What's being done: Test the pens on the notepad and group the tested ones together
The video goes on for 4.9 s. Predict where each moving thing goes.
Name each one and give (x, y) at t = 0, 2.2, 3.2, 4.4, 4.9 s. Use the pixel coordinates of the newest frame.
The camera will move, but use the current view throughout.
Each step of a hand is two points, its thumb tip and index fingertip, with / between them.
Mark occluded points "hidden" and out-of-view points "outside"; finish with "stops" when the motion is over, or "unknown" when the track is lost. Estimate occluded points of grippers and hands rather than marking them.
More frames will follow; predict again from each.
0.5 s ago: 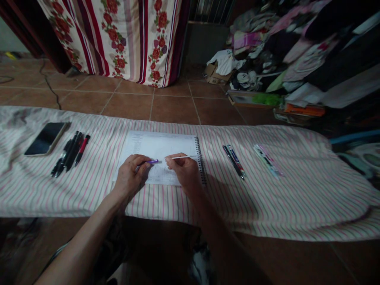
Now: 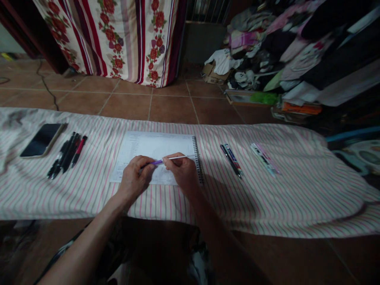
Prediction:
purple pen barrel: (154, 164) (147, 168) hidden (137, 170) (140, 163)
thin white ink refill: (175, 158) (164, 158) (157, 154) (139, 155) (139, 147)
left hand: (153, 164)/(155, 165) (149, 167)/(151, 166) (159, 158)/(161, 156) (135, 166)/(134, 154) (144, 168)/(146, 164)
right hand: (164, 159)/(164, 161) (150, 160)/(143, 159) (146, 165)/(138, 162) (138, 162)/(134, 162) (144, 159)/(140, 154)

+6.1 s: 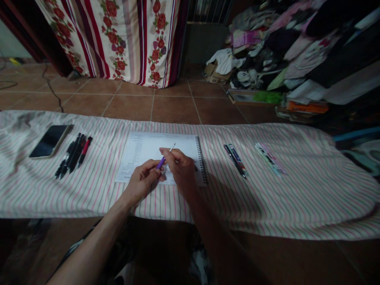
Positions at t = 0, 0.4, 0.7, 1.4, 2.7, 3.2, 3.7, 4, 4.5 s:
purple pen barrel: (160, 164) (161, 165) (160, 162) (154, 157) (157, 158) (152, 160) (151, 163) (154, 165) (157, 167)
thin white ink refill: (170, 151) (168, 153) (165, 151) (158, 147) (163, 149) (158, 151) (156, 153) (161, 157) (169, 159)
black pen grip section: (195, 166) (195, 166) (194, 165) (192, 162) (196, 151) (177, 152) (172, 151) (181, 147) (183, 148)
left hand: (163, 169)/(167, 167) (167, 167)/(169, 171) (165, 165)/(167, 168) (160, 160)/(160, 157) (163, 163)/(162, 157) (158, 163)/(158, 159) (156, 166)/(155, 162) (160, 168)/(160, 165) (164, 170)/(164, 168)
right hand: (165, 152)/(159, 155) (164, 154)/(158, 156) (168, 154)/(166, 147) (193, 165)/(193, 163) (197, 149)/(194, 153) (178, 152)/(174, 148) (172, 153)/(170, 148) (181, 147)/(179, 145) (183, 147)/(182, 145)

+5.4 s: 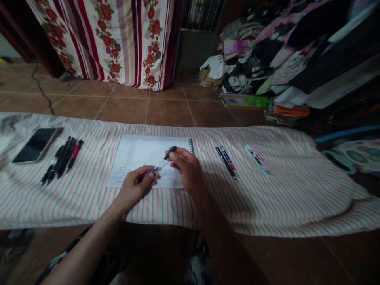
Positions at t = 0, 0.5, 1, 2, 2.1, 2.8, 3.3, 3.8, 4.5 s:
black pen grip section: (170, 153) (169, 153) (170, 153) (160, 158) (160, 157) (163, 159) (162, 159) stops
right hand: (170, 153)/(170, 150) (168, 154)/(168, 149) (168, 154)/(169, 150) (157, 160)/(159, 156) (157, 160)/(158, 155) (158, 160)/(162, 161) (156, 161)/(160, 162) (155, 162)/(160, 163) (161, 160)/(156, 155)

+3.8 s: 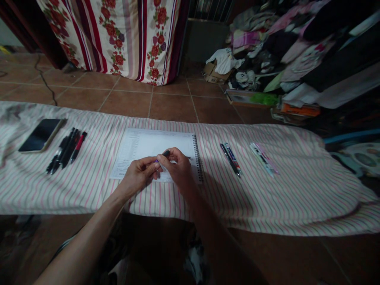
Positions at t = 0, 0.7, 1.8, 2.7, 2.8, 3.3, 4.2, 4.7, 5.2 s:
right hand: (158, 156)/(164, 157) (165, 154)/(160, 149) (164, 155)/(161, 152) (163, 156)/(162, 153) (163, 157)/(163, 153) (163, 157)/(164, 156) (162, 155)/(166, 159) (162, 154)/(168, 161) (163, 154)/(160, 155)

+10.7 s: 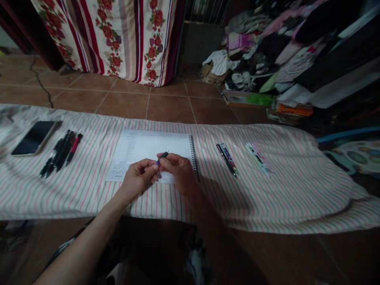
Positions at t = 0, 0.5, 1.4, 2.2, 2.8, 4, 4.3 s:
small silver pen tip: hidden hidden (186, 151) (182, 152) (175, 154) stops
right hand: (160, 159)/(157, 157) (159, 158)/(158, 158) (188, 155)/(184, 152) (183, 153)/(179, 150) (176, 153)/(174, 151) (175, 155)/(172, 153) (174, 157)/(171, 155)

